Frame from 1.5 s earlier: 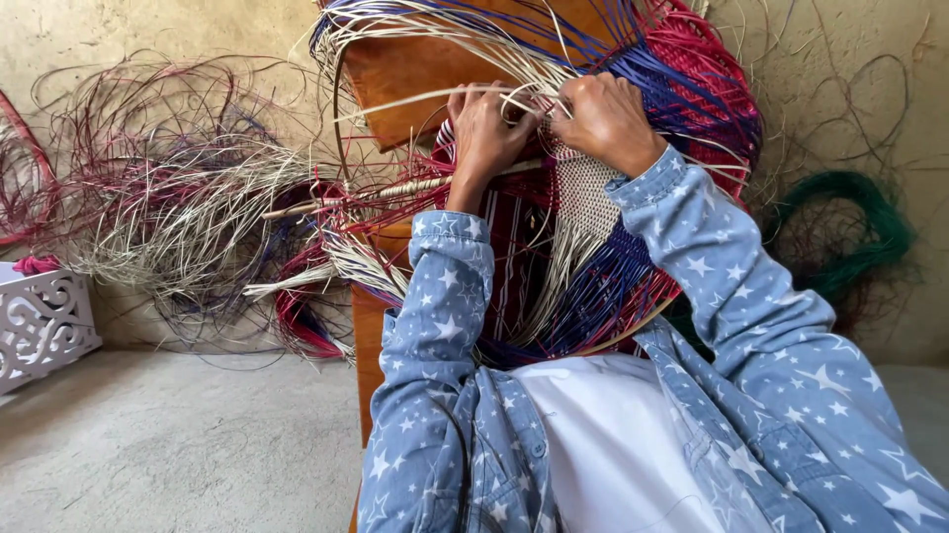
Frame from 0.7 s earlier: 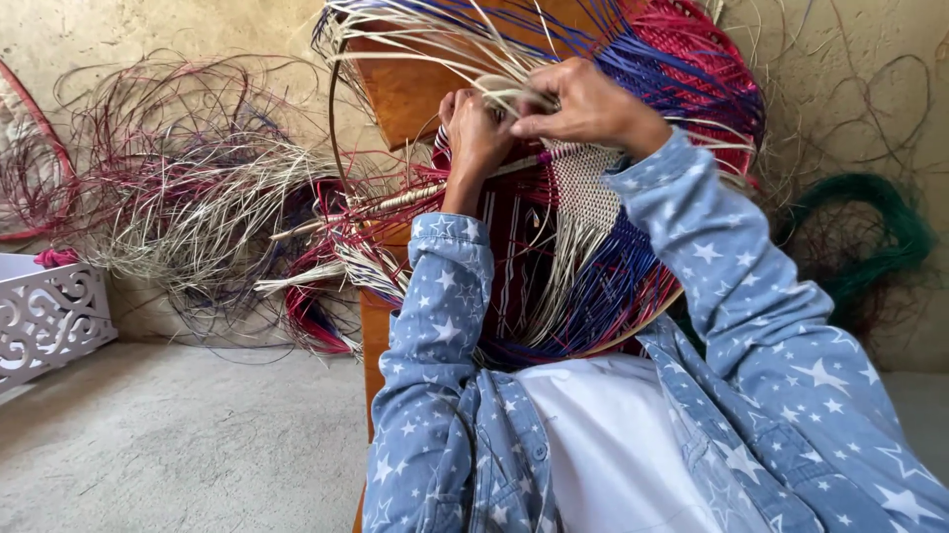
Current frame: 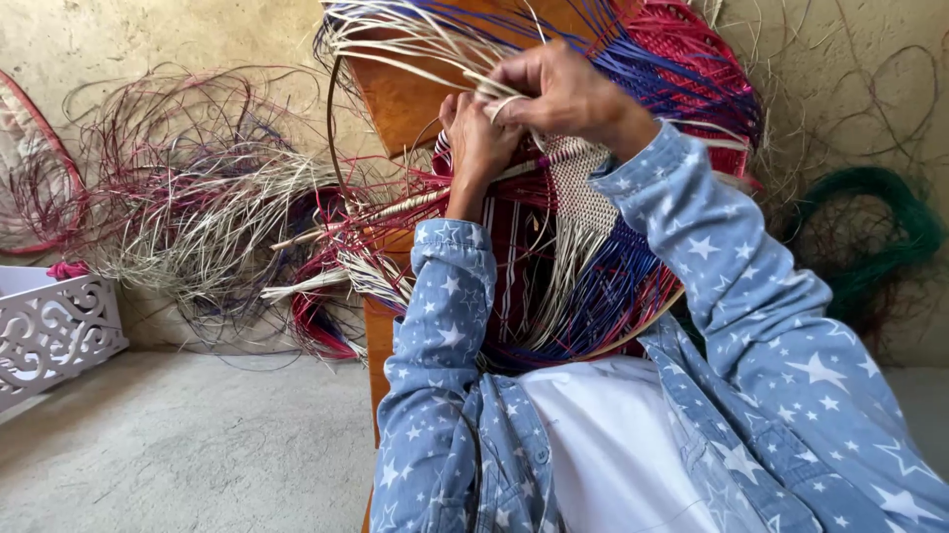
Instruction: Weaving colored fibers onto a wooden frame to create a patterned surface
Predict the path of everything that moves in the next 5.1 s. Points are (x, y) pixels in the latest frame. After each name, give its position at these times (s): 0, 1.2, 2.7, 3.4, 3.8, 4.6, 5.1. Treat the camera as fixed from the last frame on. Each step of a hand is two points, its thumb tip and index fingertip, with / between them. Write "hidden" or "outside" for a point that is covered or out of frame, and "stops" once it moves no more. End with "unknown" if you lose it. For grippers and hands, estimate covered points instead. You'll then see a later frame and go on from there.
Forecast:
bunch of long cream fibers: (474, 62) (482, 38) (507, 60) (501, 51) (514, 50) (512, 47) (522, 57)
left hand: (525, 115)/(509, 107) (533, 109)/(519, 103) (539, 109)/(519, 115) (537, 96)/(524, 114) (544, 111)/(528, 105) (536, 99)/(527, 98) (543, 104)/(509, 113)
right hand: (497, 110)/(484, 100) (514, 80)/(509, 57) (568, 113)/(587, 122) (531, 102)/(537, 93) (565, 90)/(574, 103) (539, 93)/(549, 84) (580, 98)/(587, 101)

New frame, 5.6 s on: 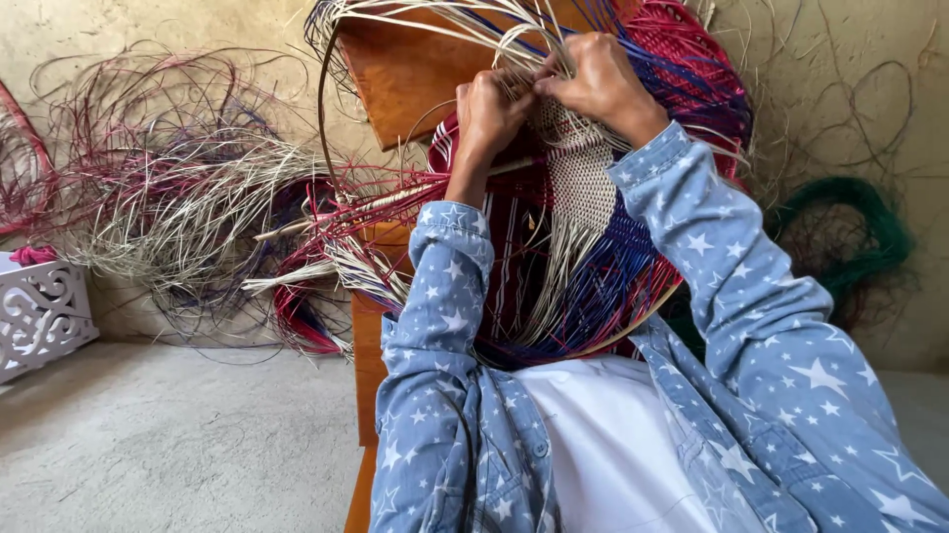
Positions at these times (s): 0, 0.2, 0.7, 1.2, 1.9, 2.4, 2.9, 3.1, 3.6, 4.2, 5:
left hand: (536, 92)/(529, 79) (546, 85)/(520, 101) (550, 102)/(531, 86) (545, 94)/(525, 95) (540, 100)/(531, 91) (547, 85)/(525, 90) (541, 88)/(522, 103) (543, 87)/(519, 92) (544, 90)/(516, 94) (535, 84)/(526, 84) (548, 90)/(532, 82)
right hand: (543, 85)/(548, 75) (541, 105)/(543, 94) (526, 77)/(525, 72) (550, 87)/(552, 66) (543, 81)/(564, 82) (545, 76)/(553, 65) (538, 106)/(546, 96) (580, 84)/(585, 81) (571, 83)/(583, 91) (543, 87)/(548, 77) (563, 78)/(571, 84)

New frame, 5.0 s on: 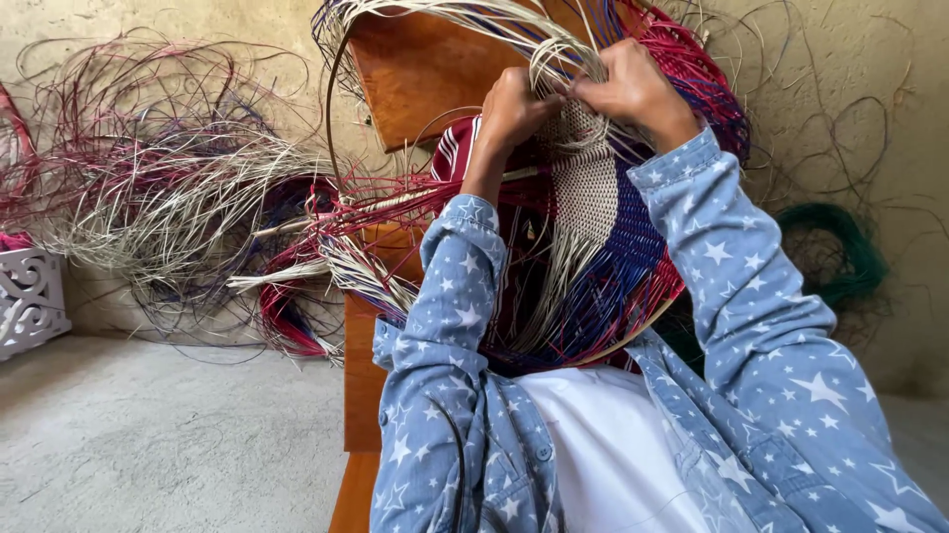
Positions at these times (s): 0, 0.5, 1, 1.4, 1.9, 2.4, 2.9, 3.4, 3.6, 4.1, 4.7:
bunch of long cream fibers: (549, 47) (551, 45) (552, 55) (555, 29) (552, 62) (560, 27) (567, 50) (567, 31) (567, 32) (566, 51) (566, 35)
left hand: (565, 103)/(548, 94) (557, 92)/(538, 88) (565, 103)/(537, 101) (565, 98)/(555, 86) (563, 98)/(552, 95) (572, 91)/(561, 87) (567, 100)/(545, 93) (576, 87)/(572, 83) (575, 96)/(574, 85) (575, 95)/(565, 94) (572, 87)/(561, 92)
right hand: (581, 92)/(588, 99) (564, 85)/(565, 76) (602, 105)/(608, 108) (565, 71)/(575, 48) (599, 109)/(608, 109) (566, 65)/(573, 46) (603, 107)/(615, 110) (578, 60)/(578, 52) (580, 60)/(586, 56) (591, 110)/(600, 107) (586, 84)/(586, 64)

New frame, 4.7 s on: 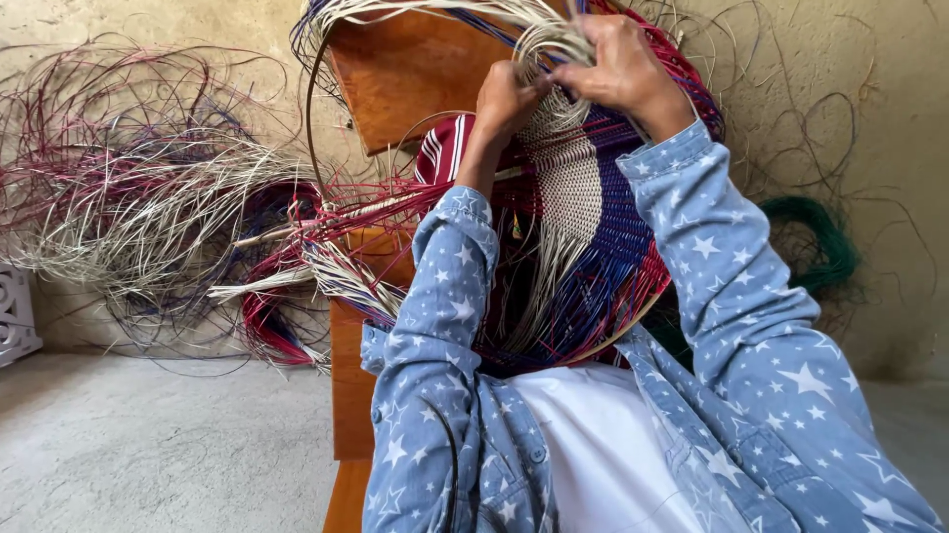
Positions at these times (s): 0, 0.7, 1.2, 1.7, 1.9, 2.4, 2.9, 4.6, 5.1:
round wooden frame with red, blue and cream weaving: (556, 187) (555, 188) (554, 188) (554, 190) (556, 190) (552, 190) (550, 187) (535, 184) (551, 183)
bunch of long cream fibers: (541, 33) (545, 40) (542, 42) (538, 40) (536, 35) (548, 54) (590, 49) (650, 145) (605, 28)
left hand: (550, 85)/(539, 89) (547, 91)/(539, 92) (547, 92)/(536, 90) (545, 90)/(544, 81) (549, 92)/(536, 91) (545, 90)/(533, 101) (548, 87)/(534, 87) (528, 64)/(523, 67) (594, 33)/(592, 18)
right hand: (563, 81)/(562, 61) (569, 89)/(579, 80) (566, 87)/(568, 81) (558, 80)/(558, 69) (545, 70)/(545, 62) (572, 110)/(547, 81) (803, 81)/outside unknown

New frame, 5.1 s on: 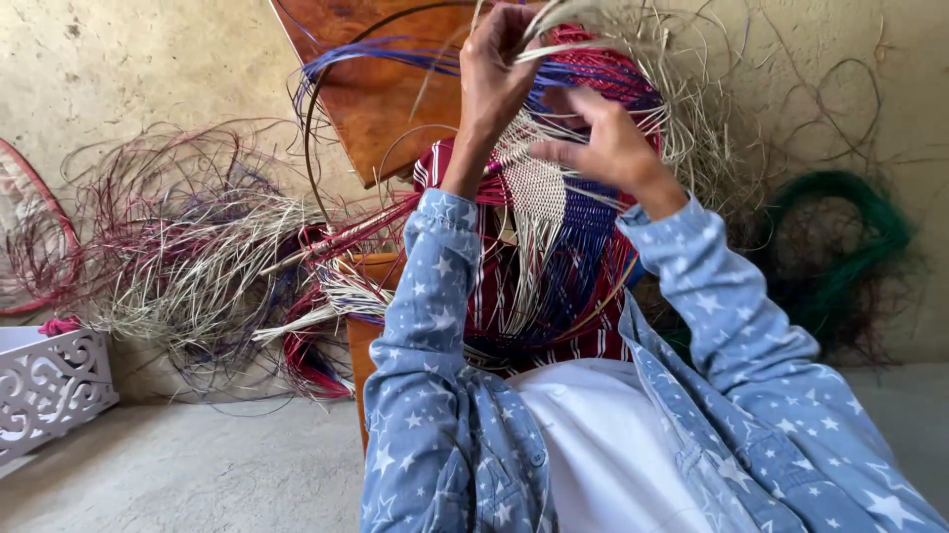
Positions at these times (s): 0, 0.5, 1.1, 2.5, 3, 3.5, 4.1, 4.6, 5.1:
bunch of long cream fibers: (556, 33) (615, 70) (642, 100) (584, 121) (576, 48) (577, 137) (531, 102) (516, 75) (476, 73)
left hand: (546, 39)/(541, 26) (448, 70)/(445, 34) (624, 185)/(598, 16) (397, 92)/(414, 106) (488, 110)/(496, 121) (517, 179)/(517, 190) (290, 103)/(325, 116) (417, 117)/(426, 94) unknown

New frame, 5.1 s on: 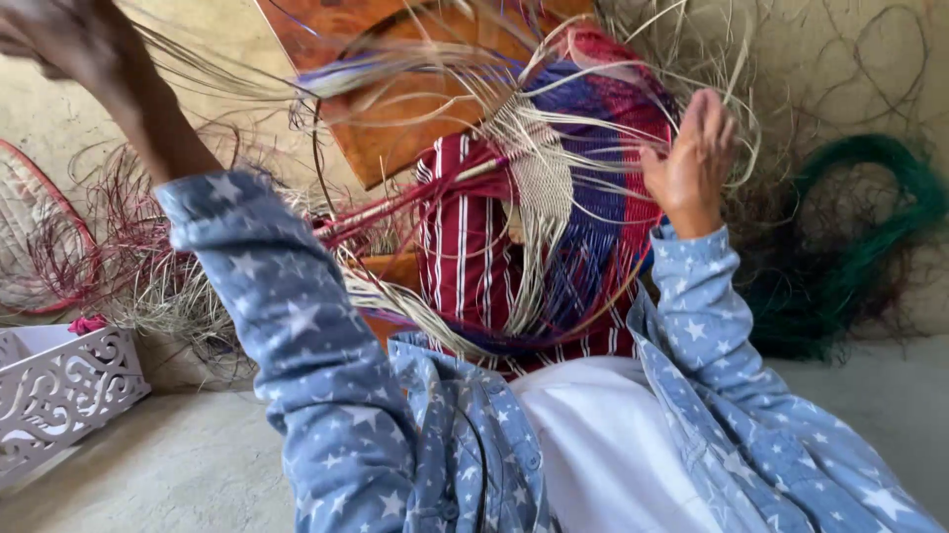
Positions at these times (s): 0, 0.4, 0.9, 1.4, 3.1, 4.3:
round wooden frame with red, blue and cream weaving: (531, 181) (519, 180) (527, 185) (530, 180) (534, 175) (507, 231)
bunch of long cream fibers: (462, 63) (424, 64) (424, 64) (594, 172) (415, 54) (434, 70)
right hand: (649, 144)/(700, 93) (602, 76)/(584, 62) (527, 129)/(551, 117) (667, 220)/(672, 214) (527, 169)/(545, 124) (542, 186)/(551, 160)

